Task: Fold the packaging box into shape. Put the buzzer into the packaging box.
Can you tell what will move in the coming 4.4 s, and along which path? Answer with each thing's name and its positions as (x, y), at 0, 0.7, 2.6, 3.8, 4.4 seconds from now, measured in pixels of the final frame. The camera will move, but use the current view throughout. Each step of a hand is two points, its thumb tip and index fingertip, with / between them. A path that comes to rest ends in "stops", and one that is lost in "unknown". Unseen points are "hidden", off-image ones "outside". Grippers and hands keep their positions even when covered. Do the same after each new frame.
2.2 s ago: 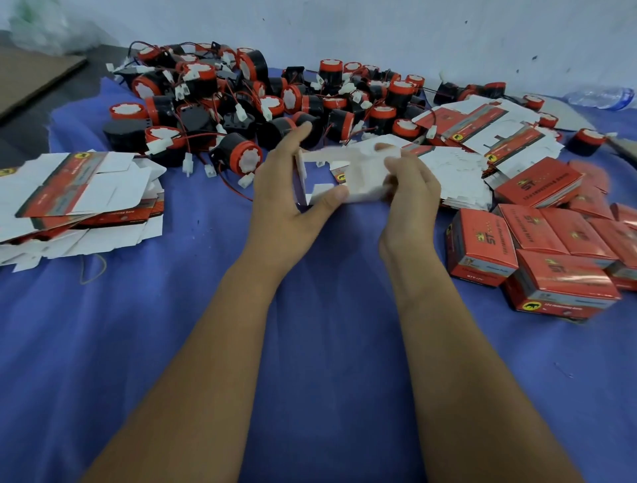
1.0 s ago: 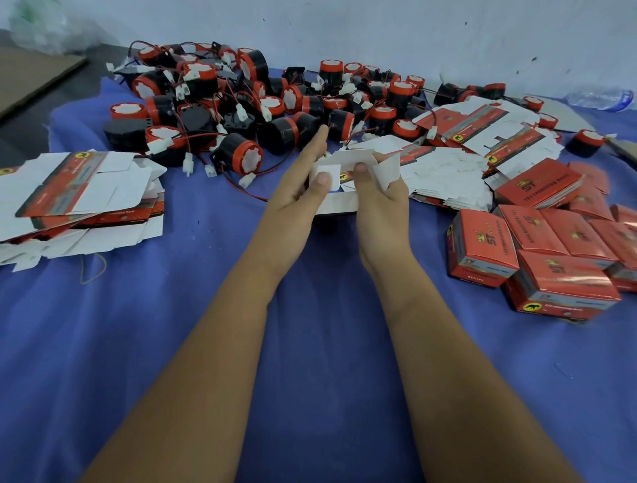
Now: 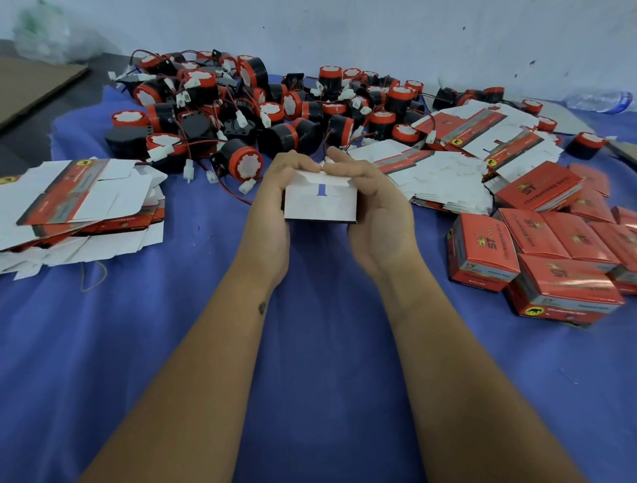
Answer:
red and white packaging box: (320, 196) (319, 193) (176, 162) (299, 188) (297, 200)
red and black wired buzzer: (240, 160) (240, 160) (364, 134) (314, 182) (282, 198)
left hand: (302, 171)/(330, 159) (307, 201)/(309, 157) (170, 175)/(160, 179) (319, 210)/(296, 175) (286, 208)/(285, 179)

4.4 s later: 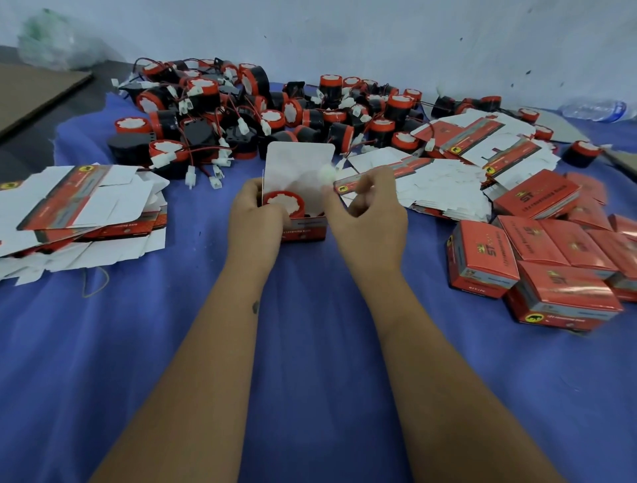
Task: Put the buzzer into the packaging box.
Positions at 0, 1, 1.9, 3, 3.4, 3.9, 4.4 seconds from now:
red and white packaging box: (299, 207) (316, 211) (320, 213) (322, 215) (321, 223) (318, 215) (316, 215)
red and black wired buzzer: (285, 205) (302, 209) (307, 210) hidden hidden hidden hidden
left hand: (288, 215)/(287, 186) (310, 205)/(308, 174) (315, 203)/(316, 178) (302, 202)/(311, 187) (295, 199)/(311, 199) (306, 218)/(317, 188) (303, 202)/(307, 183)
right hand: (327, 187)/(350, 194) (343, 196)/(346, 166) (329, 193)/(337, 182) (337, 203)/(360, 149) (359, 210)/(332, 198) (324, 221)/(316, 191) (324, 200)/(320, 188)

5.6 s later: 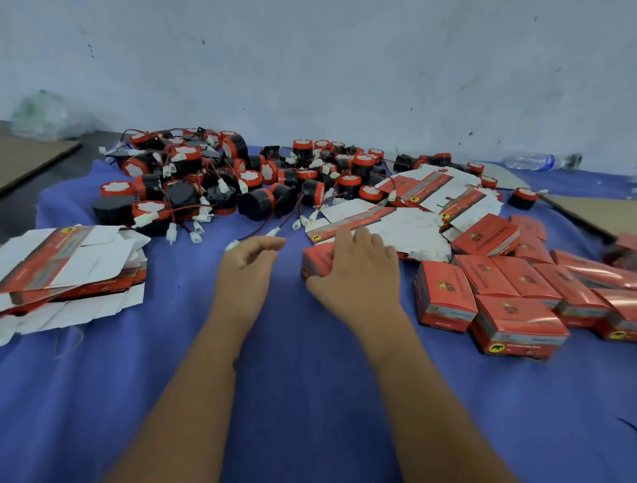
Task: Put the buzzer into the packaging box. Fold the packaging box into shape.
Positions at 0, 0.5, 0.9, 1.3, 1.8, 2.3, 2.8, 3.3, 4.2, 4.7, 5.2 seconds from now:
red and white packaging box: (323, 261) (401, 280) stops
red and white packaging box: (350, 221) (349, 222) (285, 233) (275, 239) (288, 216) (304, 244) (291, 239) (294, 250) (292, 246) (282, 252) (288, 255)
left hand: (270, 249)/(286, 237) (274, 266)/(295, 262) (246, 232)/(256, 228) (231, 244)/(237, 224) (284, 267)/(261, 199) (306, 270)/(273, 200) (296, 238)/(278, 205) (276, 238)/(277, 210) (266, 238)/(275, 209) (260, 236)/(261, 216) (276, 250)/(278, 219)
right hand: (312, 266)/(335, 244) (320, 276)/(329, 266) (268, 271)/(258, 240) (292, 271)/(288, 250) (324, 239)/(324, 253) (335, 235)/(324, 237) (326, 209)/(338, 194) (302, 241)/(300, 222) (322, 217)/(293, 209) (298, 244)/(290, 217) (298, 256)/(295, 228)

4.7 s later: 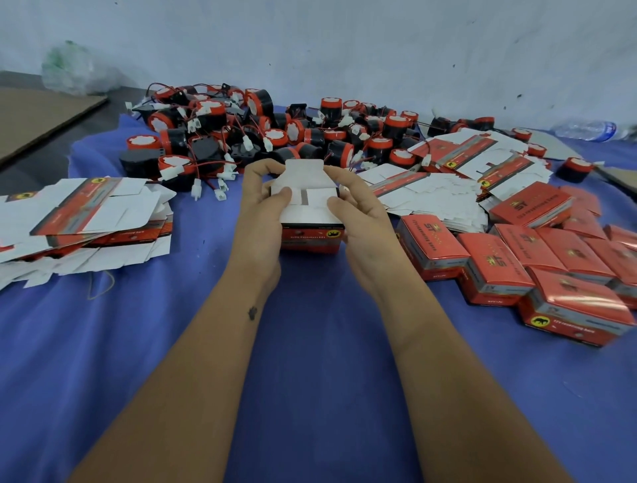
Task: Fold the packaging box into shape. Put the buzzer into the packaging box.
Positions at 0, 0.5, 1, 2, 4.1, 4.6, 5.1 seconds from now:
red and white packaging box: (309, 211) (314, 215) (327, 207) (208, 170) (283, 189) (301, 193) (297, 200)
red and black wired buzzer: (308, 152) (308, 152) (308, 152) (308, 152) (327, 162) (305, 202) (292, 203)
left hand: (287, 191)/(289, 168) (303, 207)/(306, 173) (319, 198)/(316, 156) (229, 179)/(202, 179) (291, 213)/(266, 183) (307, 227)/(292, 189) (294, 206)/(295, 179)
right hand: (326, 202)/(319, 171) (325, 215)/(323, 184) (346, 180)/(328, 182) (269, 194)/(276, 188) (338, 189)/(336, 134) (310, 224)/(308, 179) (302, 201)/(302, 221)

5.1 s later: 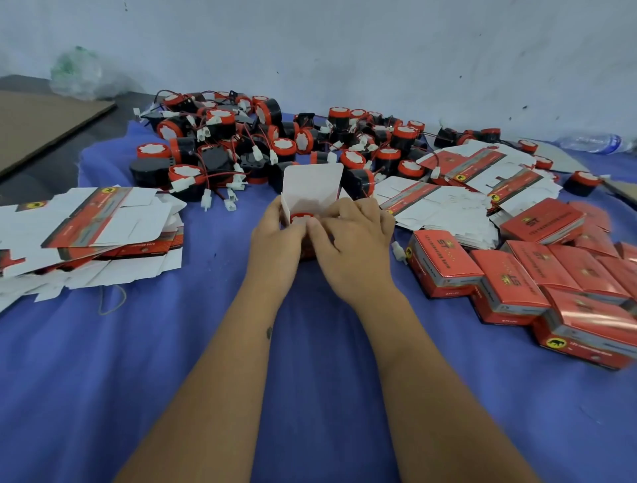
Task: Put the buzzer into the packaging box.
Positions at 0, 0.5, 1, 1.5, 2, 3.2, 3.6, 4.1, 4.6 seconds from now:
red and white packaging box: (310, 214) (318, 228) (316, 239) (310, 224) (304, 209) (313, 234) stops
red and black wired buzzer: (304, 217) (304, 230) (298, 233) hidden hidden (301, 231) stops
right hand: (315, 216)/(314, 235) (367, 193)/(361, 189) (364, 192)/(365, 181) (302, 226)/(293, 218) (293, 220)/(291, 189) (333, 214)/(333, 182) (331, 228)/(330, 218) (325, 234)/(327, 201) (329, 226)/(325, 214)

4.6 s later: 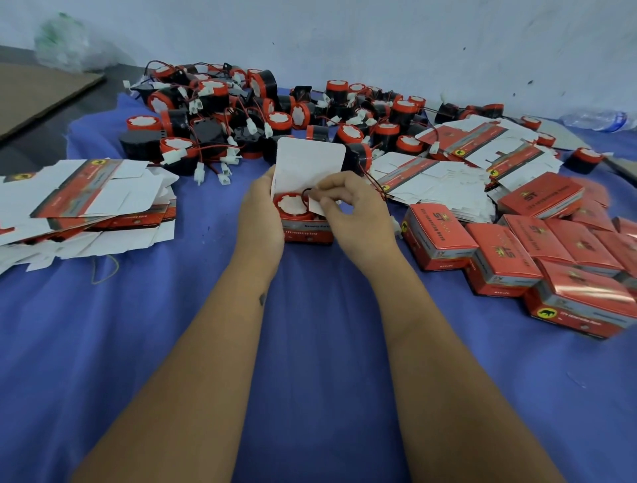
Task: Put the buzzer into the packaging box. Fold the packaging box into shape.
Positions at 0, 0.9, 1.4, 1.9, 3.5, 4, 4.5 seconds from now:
red and white packaging box: (306, 207) (316, 207) (315, 204) (317, 205) (421, 146) (501, 185) (501, 185)
red and white packaging box: (401, 174) (401, 174) (401, 174) (401, 174) (401, 174) (401, 174) (395, 145)
left hand: (273, 179)/(304, 171) (301, 192)/(302, 172) (300, 202)/(304, 171) (301, 193)/(300, 177) (299, 212)/(309, 190) (307, 219)/(323, 215) (309, 216)/(325, 211)
right hand: (324, 199)/(320, 186) (328, 203)/(318, 187) (325, 209)/(321, 184) (335, 199)/(332, 180) (407, 167)/(440, 145) unknown

